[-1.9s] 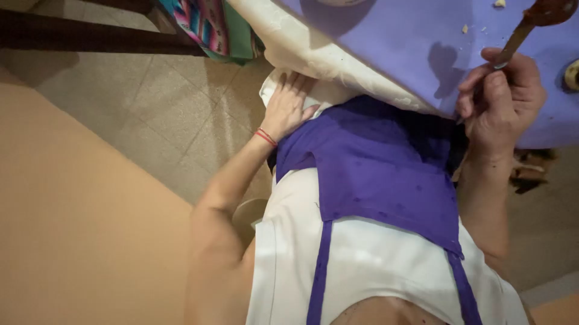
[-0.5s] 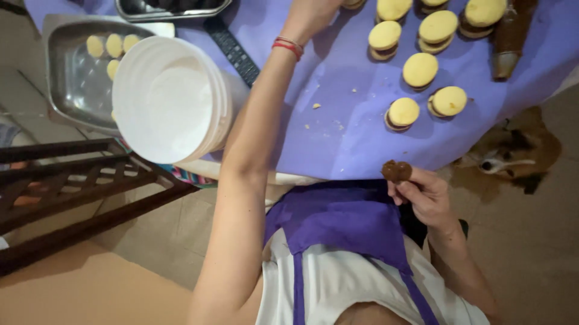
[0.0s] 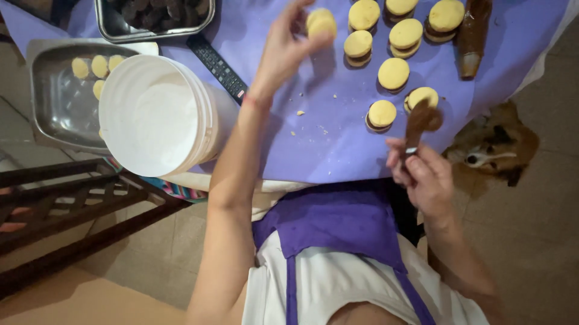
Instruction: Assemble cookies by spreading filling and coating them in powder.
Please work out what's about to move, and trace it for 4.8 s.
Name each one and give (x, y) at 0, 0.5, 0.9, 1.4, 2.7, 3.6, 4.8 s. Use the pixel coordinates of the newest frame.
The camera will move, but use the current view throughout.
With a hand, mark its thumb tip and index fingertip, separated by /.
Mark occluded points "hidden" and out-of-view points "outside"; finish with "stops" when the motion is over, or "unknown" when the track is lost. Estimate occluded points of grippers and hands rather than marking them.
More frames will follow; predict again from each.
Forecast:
table knife with caramel on the blade: (413, 144) (373, 144) (368, 158) (367, 169) (373, 177) (339, 184) (341, 189)
yellow sandwich cookie: (321, 25) (315, 170) (300, 196) (300, 202) (269, 219) (262, 220) (260, 222)
left hand: (329, 36)/(318, 7) (327, 177)/(328, 132) (319, 190)/(315, 154) (324, 201)/(319, 158) (279, 186)/(313, 149) (272, 187)/(307, 146) (275, 189)/(307, 149)
right hand: (406, 160)/(392, 142) (339, 166)/(344, 133) (333, 186)/(336, 157) (330, 188)/(335, 163) (392, 187)/(373, 177) (353, 185)/(336, 189) (362, 193)/(340, 193)

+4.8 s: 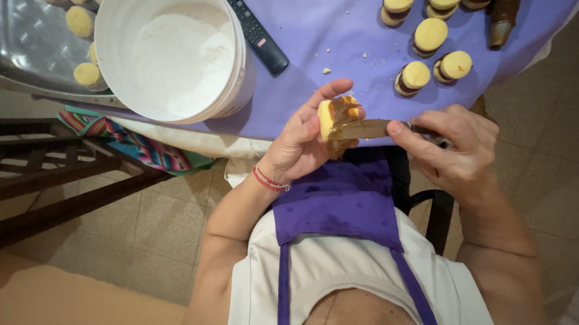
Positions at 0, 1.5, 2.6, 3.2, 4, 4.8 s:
table knife with caramel on the blade: (385, 129) (381, 119) (367, 117) (390, 109) (360, 124) (372, 108)
yellow sandwich cookie: (338, 120) (331, 121) (318, 115) (320, 118) (317, 102) (323, 117)
left hand: (315, 120)/(346, 87) (309, 122)/(338, 81) (303, 118)/(319, 83) (295, 118)/(326, 74) (297, 108)/(315, 72) (307, 119)/(326, 75)
right hand: (403, 138)/(389, 129) (405, 128)/(388, 124) (388, 129)/(369, 117) (411, 118)/(394, 104) (382, 131)/(363, 124) (402, 114)/(381, 102)

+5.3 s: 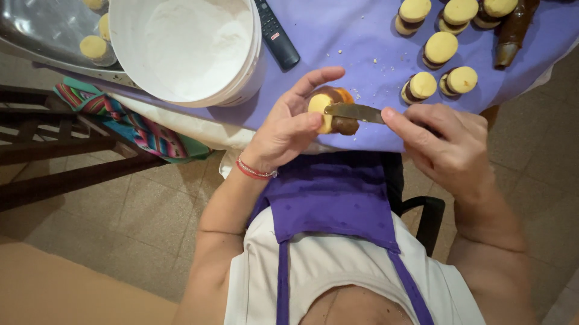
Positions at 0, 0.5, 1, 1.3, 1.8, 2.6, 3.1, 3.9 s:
table knife with caramel on the blade: (378, 116) (376, 117) (375, 120) (381, 116) (380, 156) (371, 128) (366, 133) (380, 130)
yellow sandwich cookie: (329, 110) (331, 110) (332, 97) (333, 106) (297, 108) (246, 94) (223, 87) (228, 70)
left hand: (318, 115)/(338, 76) (312, 101)/(337, 67) (309, 90)/(333, 73) (319, 103)/(339, 79) (279, 117)/(276, 63) (169, 64)/(179, 55) (219, 81)/(234, 55) (206, 64)/(213, 31)
right hand: (401, 128)/(384, 112) (395, 127)/(380, 111) (398, 132)/(380, 118) (404, 130)/(390, 112) (393, 164)/(379, 150) (386, 138)/(378, 120) (379, 143)/(370, 126) (389, 137)/(379, 122)

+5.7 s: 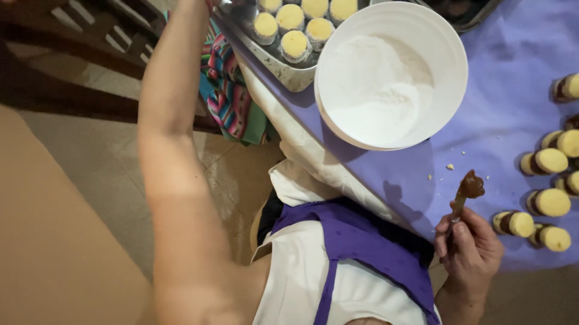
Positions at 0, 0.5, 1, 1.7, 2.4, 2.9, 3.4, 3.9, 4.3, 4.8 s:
table knife with caramel on the blade: (456, 212) (431, 225) (444, 246) (454, 255) (507, 244) (535, 258) (546, 263) (524, 247) (513, 242) (534, 245)
yellow sandwich cookie: hidden hidden (491, 60) (500, 70) (453, 202) (446, 199) (439, 205) (446, 191) (435, 191) (432, 195)
right hand: (461, 225)/(461, 207) (441, 238)/(437, 221) (447, 259)/(448, 244) (456, 267)/(462, 252) (507, 245)/(522, 245) (541, 270)/(552, 266) (550, 275)/(560, 268) (528, 261)/(535, 252) (520, 253)/(530, 248) (541, 260)/(548, 255)

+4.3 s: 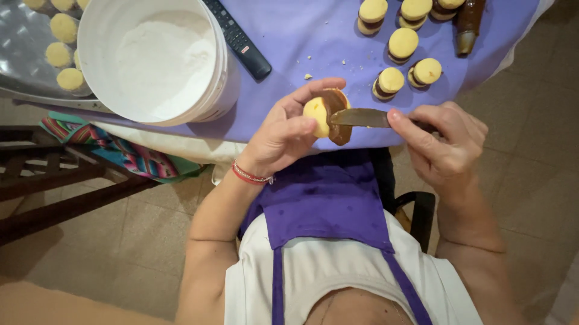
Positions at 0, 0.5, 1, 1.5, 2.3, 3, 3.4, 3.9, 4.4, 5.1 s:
table knife with caramel on the blade: (384, 118) (403, 109) (372, 124) (393, 109) (389, 126) (377, 124) (377, 116) (379, 113) (379, 120) (367, 123)
yellow sandwich cookie: (326, 114) (325, 119) (325, 107) (335, 115) (335, 133) (324, 113) (328, 120) (326, 116) (328, 128) (319, 104)
left hand: (312, 122)/(336, 87) (306, 122)/(340, 100) (309, 112)/(326, 69) (311, 115)/(341, 74) (312, 134)/(338, 73) (313, 120)/(322, 68) (317, 125)/(325, 75) (313, 122)/(320, 75) (310, 134)/(329, 72) (307, 114)/(306, 71)
right hand: (401, 123)/(391, 115) (422, 116)/(411, 110) (390, 125)/(376, 122) (410, 111)/(399, 110) (407, 125)/(397, 125) (395, 123)/(382, 122) (395, 120)/(384, 113) (398, 123)/(385, 113) (397, 120)/(385, 117) (382, 127)/(372, 122)

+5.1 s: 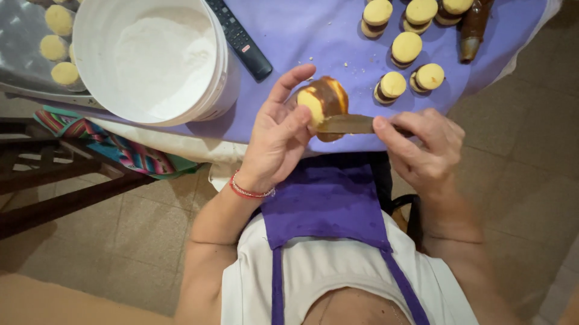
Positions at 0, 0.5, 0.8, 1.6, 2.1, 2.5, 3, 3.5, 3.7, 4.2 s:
table knife with caramel on the blade: (369, 125) (378, 112) (374, 113) (369, 108) (367, 105) (368, 115) (375, 113) (353, 129) (354, 154) (397, 128)
yellow sandwich cookie: (321, 104) (319, 114) (323, 105) (324, 105) (324, 104) (322, 98) (321, 108) (306, 98) (280, 91) (191, 82)
left hand: (309, 113)/(309, 69) (313, 127)/(314, 72) (308, 110)/(315, 64) (313, 108)/(324, 65) (306, 102)/(323, 69) (306, 98)/(318, 69) (310, 113)/(316, 75) (286, 104)/(289, 72) (258, 100)/(251, 60) (194, 82)/(178, 53)
right hand: (383, 129)/(374, 123) (401, 115)/(384, 105) (390, 117)/(378, 111) (389, 113)/(379, 102) (386, 112)/(375, 99) (388, 120)/(378, 109) (396, 118)/(385, 105) (369, 134)/(357, 123) (368, 151)/(355, 143) (407, 130)/(396, 118)

